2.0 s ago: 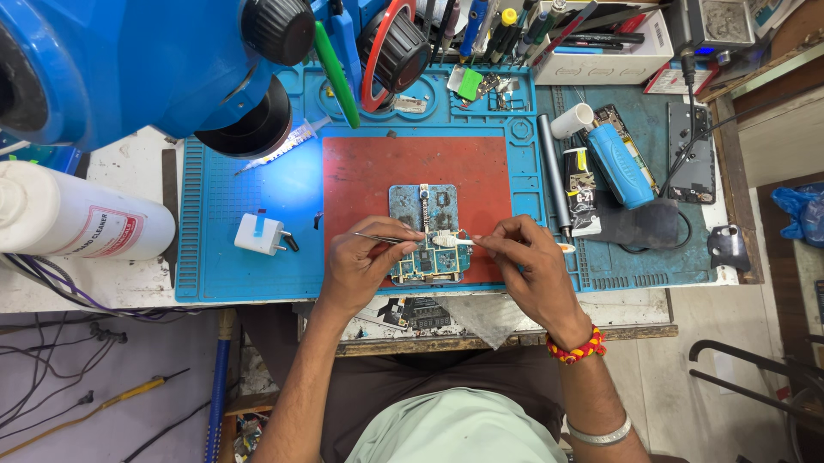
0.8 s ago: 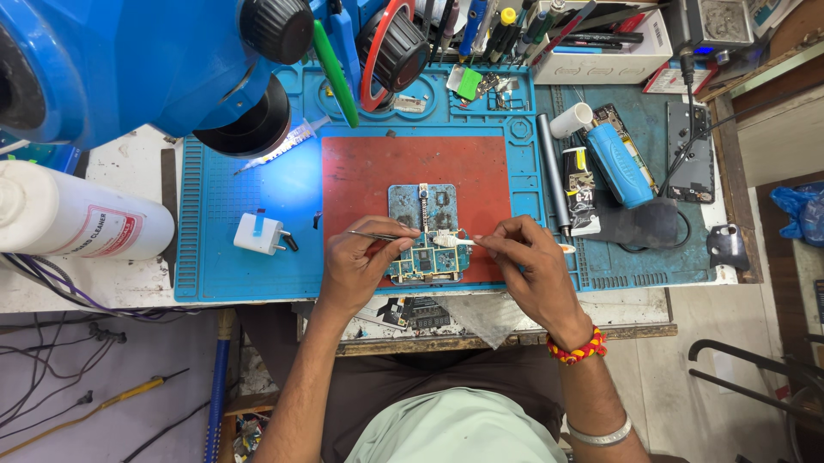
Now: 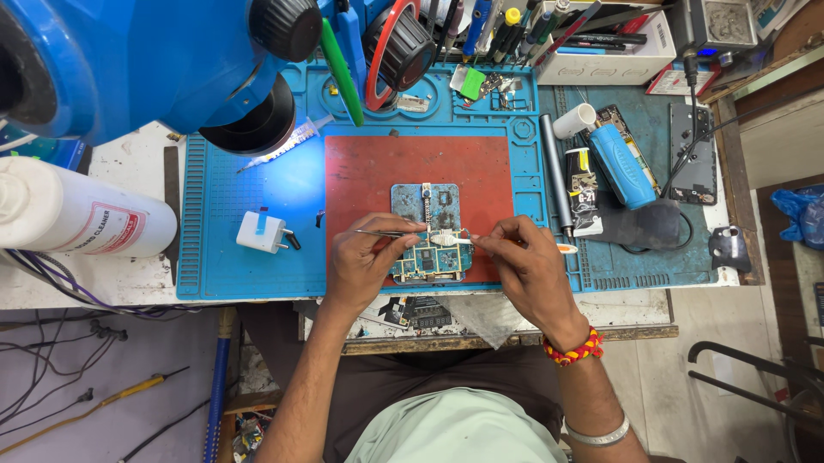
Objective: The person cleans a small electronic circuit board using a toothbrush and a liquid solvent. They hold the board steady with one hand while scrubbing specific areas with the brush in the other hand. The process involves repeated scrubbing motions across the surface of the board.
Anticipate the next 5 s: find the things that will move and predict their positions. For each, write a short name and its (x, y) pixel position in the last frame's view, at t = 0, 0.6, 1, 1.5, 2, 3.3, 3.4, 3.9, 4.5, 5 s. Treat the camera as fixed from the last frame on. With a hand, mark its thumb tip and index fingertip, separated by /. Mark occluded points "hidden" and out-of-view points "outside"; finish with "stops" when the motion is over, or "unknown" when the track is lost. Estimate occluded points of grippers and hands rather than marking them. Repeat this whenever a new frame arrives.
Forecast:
white and orange toothbrush: (469, 240) (478, 247) (469, 248) (458, 250) (467, 246) (467, 253) (460, 251) (479, 255) (471, 252) (473, 238)
metal tweezers: (381, 234) (369, 228) (368, 223) (369, 222) (369, 226) (368, 227) (368, 226) (374, 232) (381, 235) (386, 241)
left hand: (415, 239)/(417, 228) (402, 232)/(401, 221) (399, 229)/(396, 221) (402, 229)/(397, 221) (401, 230)/(398, 221) (398, 230)/(398, 220) (399, 230)/(397, 218) (404, 236)/(400, 224) (408, 239)/(403, 224) (414, 242)/(406, 231)
right hand: (495, 255)/(477, 240) (506, 259)/(481, 245) (496, 258)/(473, 247) (492, 267)/(463, 252) (495, 261)/(469, 246) (495, 266)/(467, 252) (490, 267)/(460, 251) (502, 266)/(483, 253) (498, 268)/(474, 252) (502, 252)/(478, 239)

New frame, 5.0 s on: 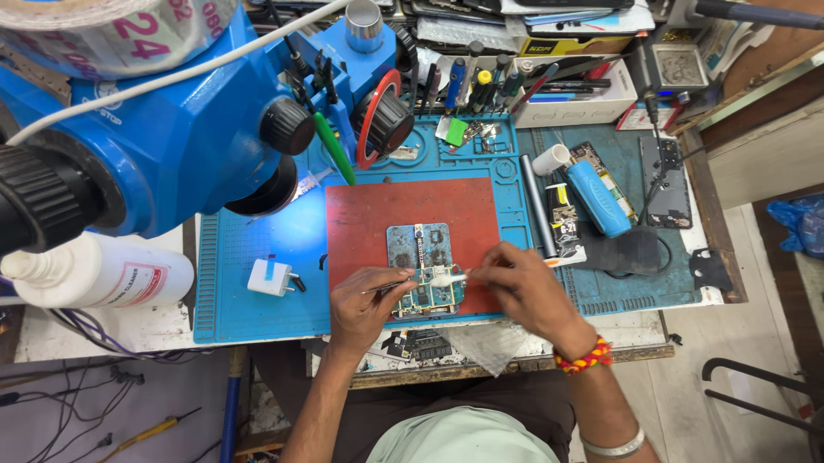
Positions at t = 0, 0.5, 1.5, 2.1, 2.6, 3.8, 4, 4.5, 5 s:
white and orange toothbrush: (467, 277) (467, 271) (468, 264) (469, 266) (466, 271) (473, 278) (459, 281) (461, 282) (442, 284)
metal tweezers: (388, 286) (387, 284) (386, 282) (382, 282) (370, 276) (364, 277) stops
left hand: (413, 284)/(406, 275) (410, 280)/(404, 272) (411, 281)/(404, 272) (410, 281)/(402, 270) (397, 272)/(392, 265) (392, 274)/(386, 268) stops
right hand: (495, 288)/(471, 278) (491, 282)/(470, 271) (497, 278)/(473, 264) (491, 276)/(472, 264) (472, 276)/(472, 273) (479, 282)/(483, 275) (465, 287)/(470, 280) (467, 287)/(470, 280) (450, 290)/(452, 282)

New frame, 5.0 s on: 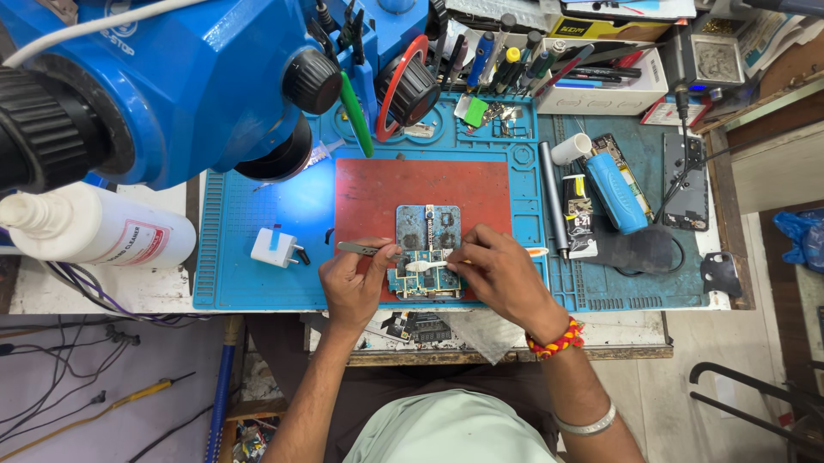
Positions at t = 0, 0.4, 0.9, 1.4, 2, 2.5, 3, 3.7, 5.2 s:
white and orange toothbrush: (445, 264) (446, 264) (457, 266) (444, 266) (455, 266) (474, 265) (476, 264) (474, 266) (466, 272)
right hand: (453, 271)/(455, 263) (454, 270)/(456, 263) (463, 274)/(464, 266) (451, 273)/(453, 266) (463, 274)/(463, 268) (481, 273)/(481, 265) (484, 272)/(483, 263) (482, 273)/(478, 266) (477, 278)/(473, 270)

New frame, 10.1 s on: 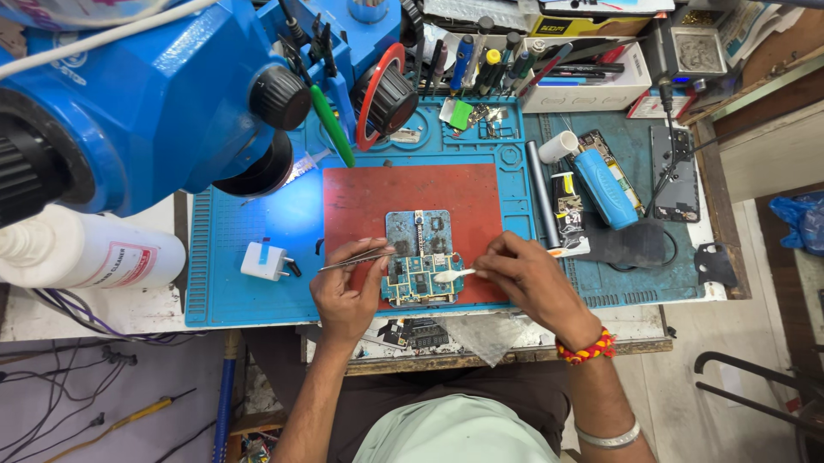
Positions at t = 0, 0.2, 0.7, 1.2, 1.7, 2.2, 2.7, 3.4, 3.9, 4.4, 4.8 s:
white and orange toothbrush: (472, 271) (473, 273) (470, 270) (469, 269) (464, 273) (453, 272) (467, 264) (469, 260) (463, 258) (472, 270) (472, 288)
metal tweezers: (353, 261) (358, 260) (365, 260) (366, 256) (367, 257) (366, 257) (365, 258) (368, 263) stops
left hand: (383, 259)/(370, 241) (387, 258)/(377, 243) (391, 260)/(386, 250) (392, 260)/(384, 249) (393, 258)/(383, 246) (392, 258)/(386, 247) (392, 258)/(385, 248) stops
right hand: (482, 279)/(477, 265) (484, 281)/(479, 270) (481, 279)/(477, 270) (477, 276)/(474, 269) (472, 279)/(469, 271) (462, 280)/(460, 272) (476, 273)/(473, 265) (476, 269)/(476, 261) (473, 267)/(472, 260) (484, 282)/(476, 270) (492, 310)/(469, 280)

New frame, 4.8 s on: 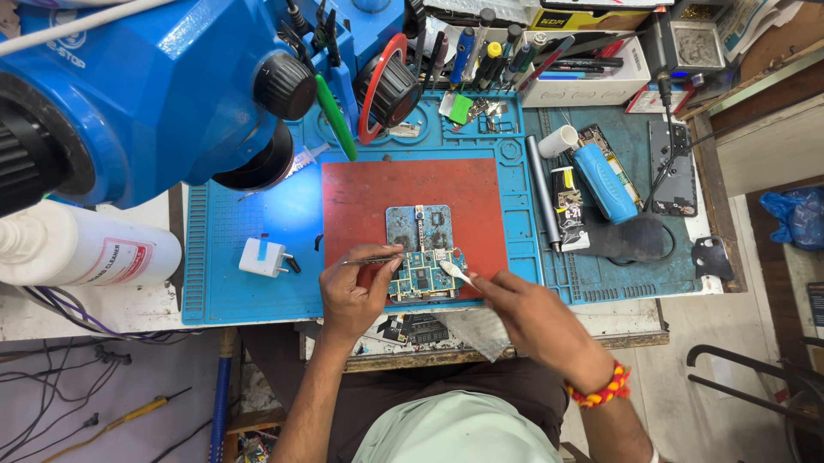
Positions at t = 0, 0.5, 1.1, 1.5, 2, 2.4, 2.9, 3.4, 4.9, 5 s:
white and orange toothbrush: (474, 284) (449, 293) (437, 281) (438, 280) (440, 279) (440, 279) (439, 281) (435, 274) stops
right hand: (493, 307)/(471, 277) (467, 331)/(446, 279) (442, 314)/(434, 269) (433, 320)/(440, 262) (435, 320)/(445, 261) (439, 325)/(445, 265) (438, 327)/(442, 267) (431, 320)/(437, 260) stops

